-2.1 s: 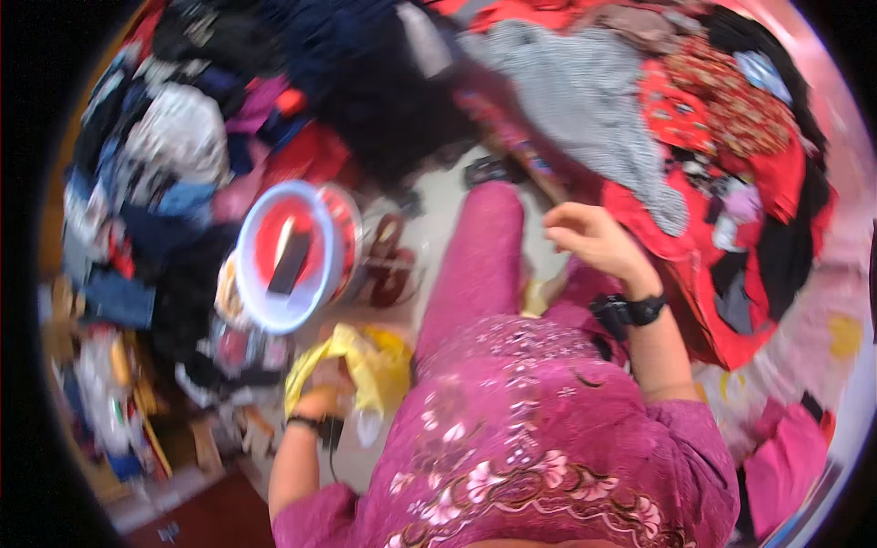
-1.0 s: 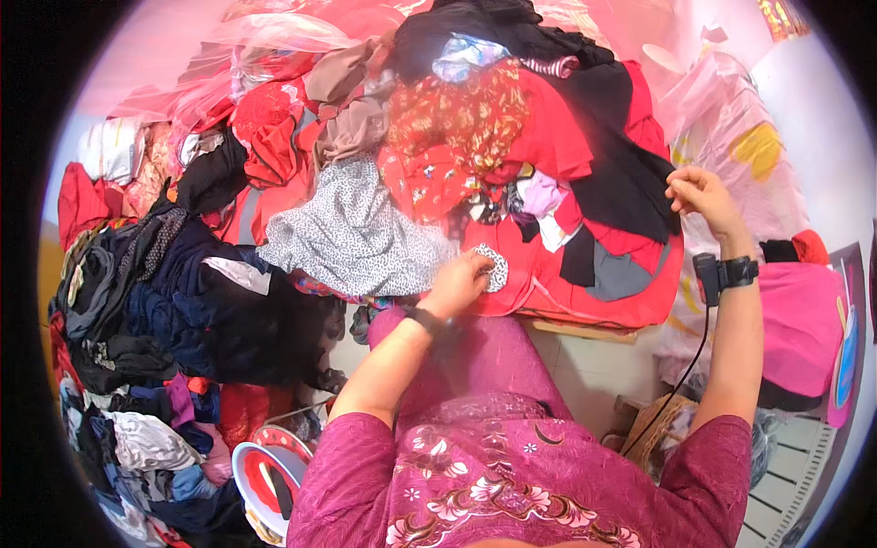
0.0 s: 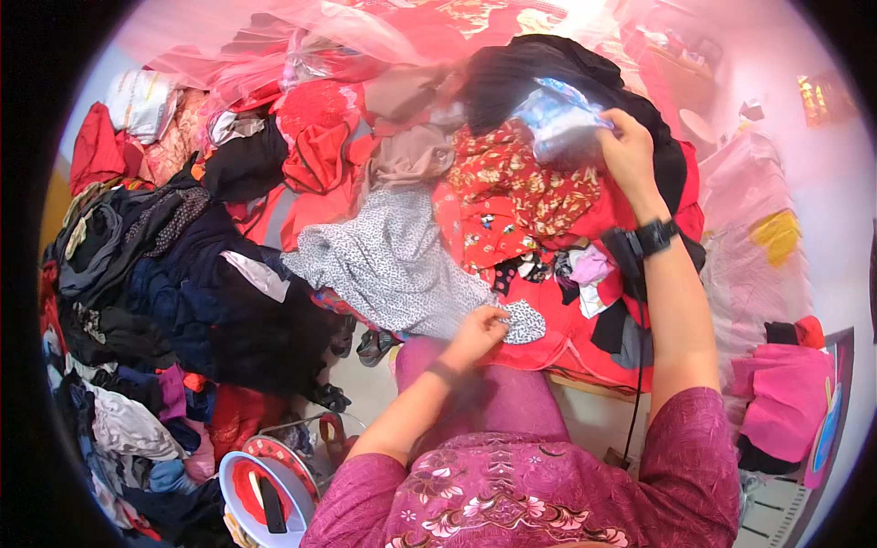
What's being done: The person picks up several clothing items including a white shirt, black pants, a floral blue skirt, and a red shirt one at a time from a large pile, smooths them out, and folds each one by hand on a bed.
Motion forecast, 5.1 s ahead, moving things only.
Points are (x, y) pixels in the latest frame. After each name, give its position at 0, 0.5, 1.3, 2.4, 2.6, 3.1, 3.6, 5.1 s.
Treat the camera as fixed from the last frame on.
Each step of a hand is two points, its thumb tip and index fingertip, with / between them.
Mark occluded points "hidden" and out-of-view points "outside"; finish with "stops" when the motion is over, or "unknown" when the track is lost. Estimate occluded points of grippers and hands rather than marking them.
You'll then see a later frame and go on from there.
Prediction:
blue and purple floral garment: (559, 116) (593, 302) (484, 369) stops
black pants: hidden hidden (567, 296) (695, 335) (681, 369) (534, 351) (515, 393) (480, 334)
left hand: (506, 328)/(507, 319) (469, 247)/(493, 244) (465, 300)/(452, 278) (515, 350)/(516, 337) (583, 427)/(600, 383) (498, 369)/(525, 365) (480, 480)/(522, 422) (116, 379)/(153, 247)
right hand: (600, 129)/(599, 121) (627, 354)/(626, 342) (568, 325)/(573, 311) (779, 338)/(771, 320) (778, 357)/(766, 334) (615, 312)/(628, 273) (545, 378)/(539, 313) unknown

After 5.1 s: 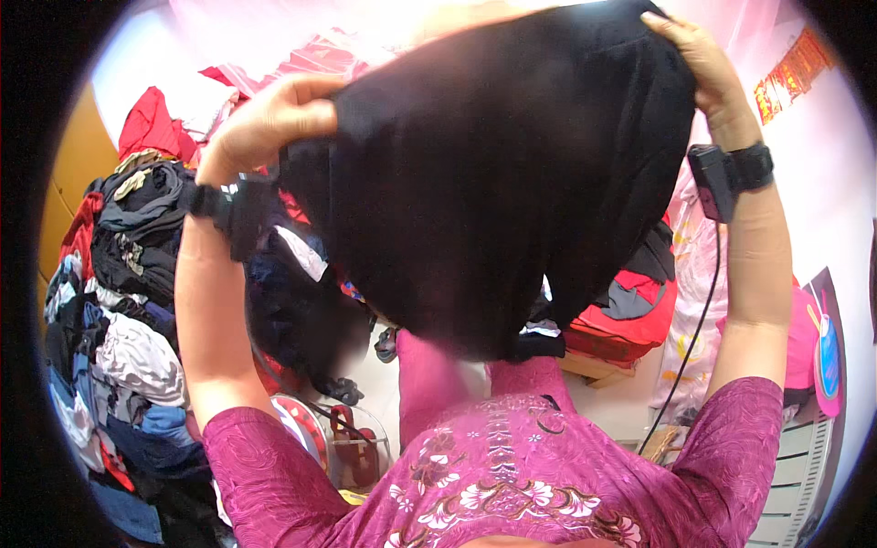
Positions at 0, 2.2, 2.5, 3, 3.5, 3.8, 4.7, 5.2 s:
black pants: (500, 171) (514, 186) (514, 186) (519, 228) (522, 251) (524, 248) (530, 226) (530, 239)
left hand: (344, 113)/(363, 101) (433, 122)/(422, 104) (395, 294)/(390, 294) (468, 330)/(469, 329) (527, 348)/(535, 354) (508, 357)/(517, 352) (516, 319)/(525, 315) (506, 319)/(511, 320)
right hand: (647, 22)/(632, 22) (642, 126)/(639, 124) (605, 290)/(602, 289) (554, 352)/(554, 352) (571, 332)/(549, 337) (573, 330)/(547, 334) (566, 340)/(550, 332) (579, 312)/(564, 310)

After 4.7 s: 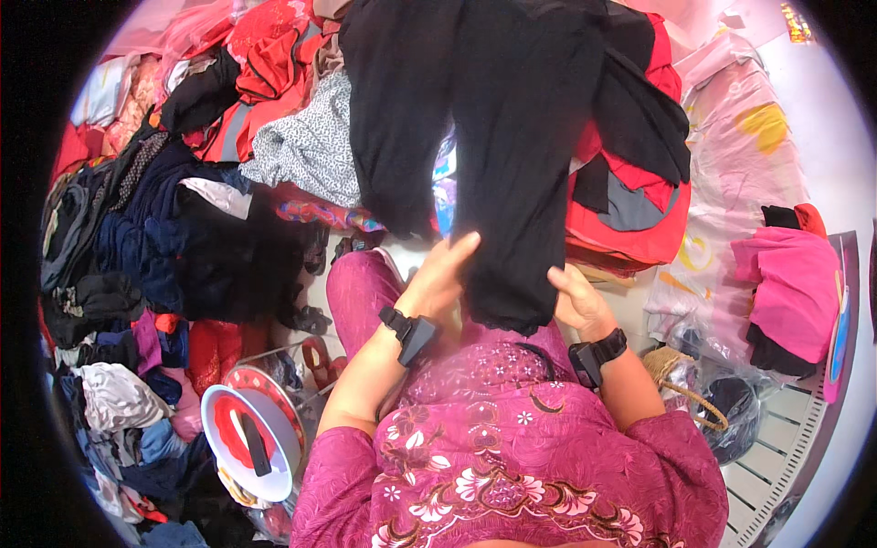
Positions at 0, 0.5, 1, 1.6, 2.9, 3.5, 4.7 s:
black pants: (486, 116) (490, 135) (493, 137) (469, 96) (412, 168) (427, 141) (449, 56)
left hand: (481, 244)/(493, 231) (467, 240)/(476, 235) (458, 242)/(466, 236) (392, 209)/(386, 207) (402, 268)/(417, 255) (416, 281)/(409, 256) (462, 251)/(448, 210)
right hand: (552, 269)/(529, 252) (568, 225)/(548, 220) (587, 226)/(569, 213) (570, 246)/(568, 246) (474, 229)/(452, 232) (479, 250)/(473, 240) (449, 286)/(435, 227)

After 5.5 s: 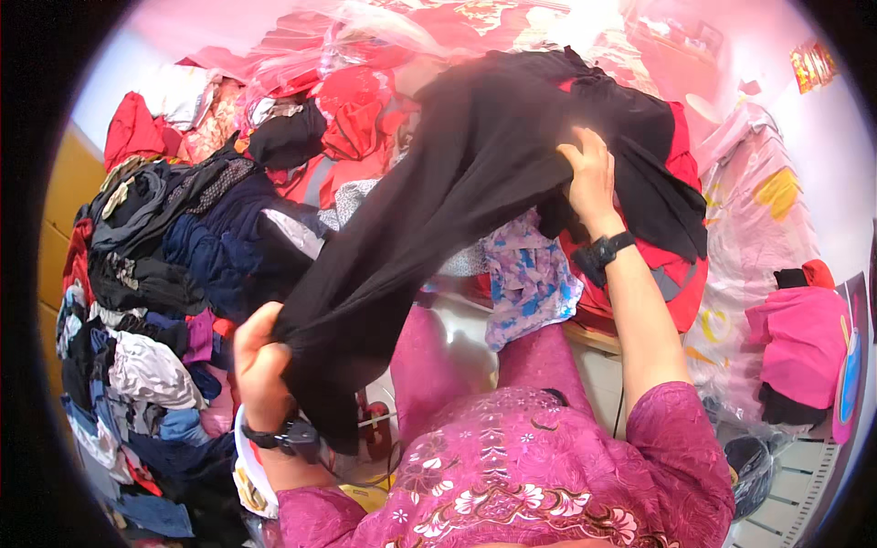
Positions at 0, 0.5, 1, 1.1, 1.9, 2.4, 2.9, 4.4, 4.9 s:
black pants: (445, 192) (486, 310) (450, 351) (450, 355) (475, 296) (519, 274) (526, 274) (559, 265) (598, 290)
left hand: (288, 354)/(297, 312) (301, 386)/(300, 371) (275, 412)/(278, 403) (274, 415)/(277, 406) (278, 336)/(277, 338) (379, 200)/(375, 190) (393, 231)/(368, 220) (482, 169)/(486, 163) (519, 251)/(518, 249)
right hand: (577, 163)/(566, 145) (702, 243)/(695, 223) (571, 329)/(571, 322) (551, 302)/(552, 293) (695, 241)/(694, 236) (695, 266)/(696, 269) (675, 274)/(687, 275) (652, 282)/(656, 274) (662, 299)/(662, 291)

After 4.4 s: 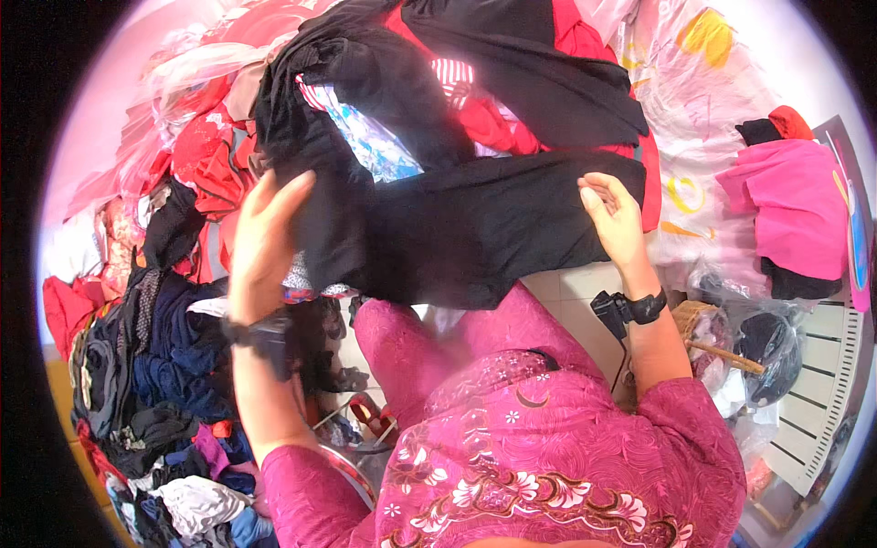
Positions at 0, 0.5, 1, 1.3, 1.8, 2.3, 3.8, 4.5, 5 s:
black pants: (459, 233) (528, 220) (535, 223) (524, 221) (584, 227) (583, 216) (523, 266) (537, 214) (550, 210)
left hand: (310, 181)/(318, 167) (417, 225)/(417, 221) (451, 214)/(441, 215) (434, 219)/(434, 214) (583, 208)/(584, 175) (554, 215)/(531, 196) (466, 254)/(476, 225) (485, 245)/(506, 240) (541, 201)/(528, 161)
right hand: (588, 192)/(589, 177) (609, 201)/(605, 188) (592, 218)/(594, 199) (569, 209)/(579, 184) (635, 205)/(624, 199) (622, 210)/(629, 202) (569, 222)/(548, 209) (535, 279)/(544, 234) (574, 221)/(560, 206)

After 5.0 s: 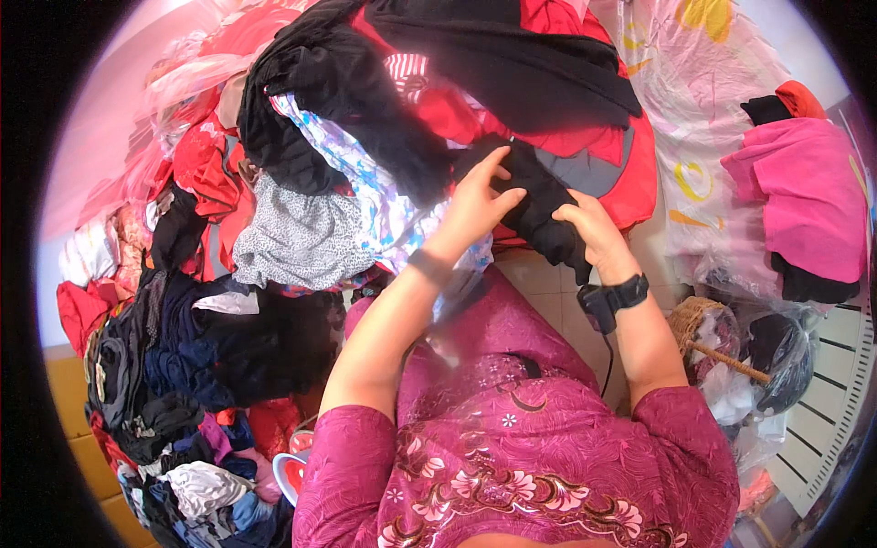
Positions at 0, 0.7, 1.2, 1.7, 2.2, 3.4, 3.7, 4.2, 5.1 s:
blue and purple floral garment: (384, 205) (384, 205) (384, 205) (384, 205) (384, 205) (384, 205) (384, 205) (412, 231) (381, 291)
black pants: (532, 203) (539, 208) (517, 214) (275, 395) outside (392, 519) hidden hidden hidden
left hand: (519, 194)/(505, 152) (521, 182)/(513, 155) (466, 213)/(464, 200) (290, 418)/(274, 385) outside (388, 532)/(388, 519) (355, 506)/(360, 494) (400, 237)/(370, 214) (306, 350)/(307, 340)
right hand: (556, 214)/(543, 198) (575, 223)/(588, 214) (528, 225)/(530, 200) (358, 346)/(330, 318) (343, 461)/(339, 454) (370, 483)/(371, 477) (364, 407)/(363, 399) (494, 246)/(497, 241) (548, 227)/(545, 216)

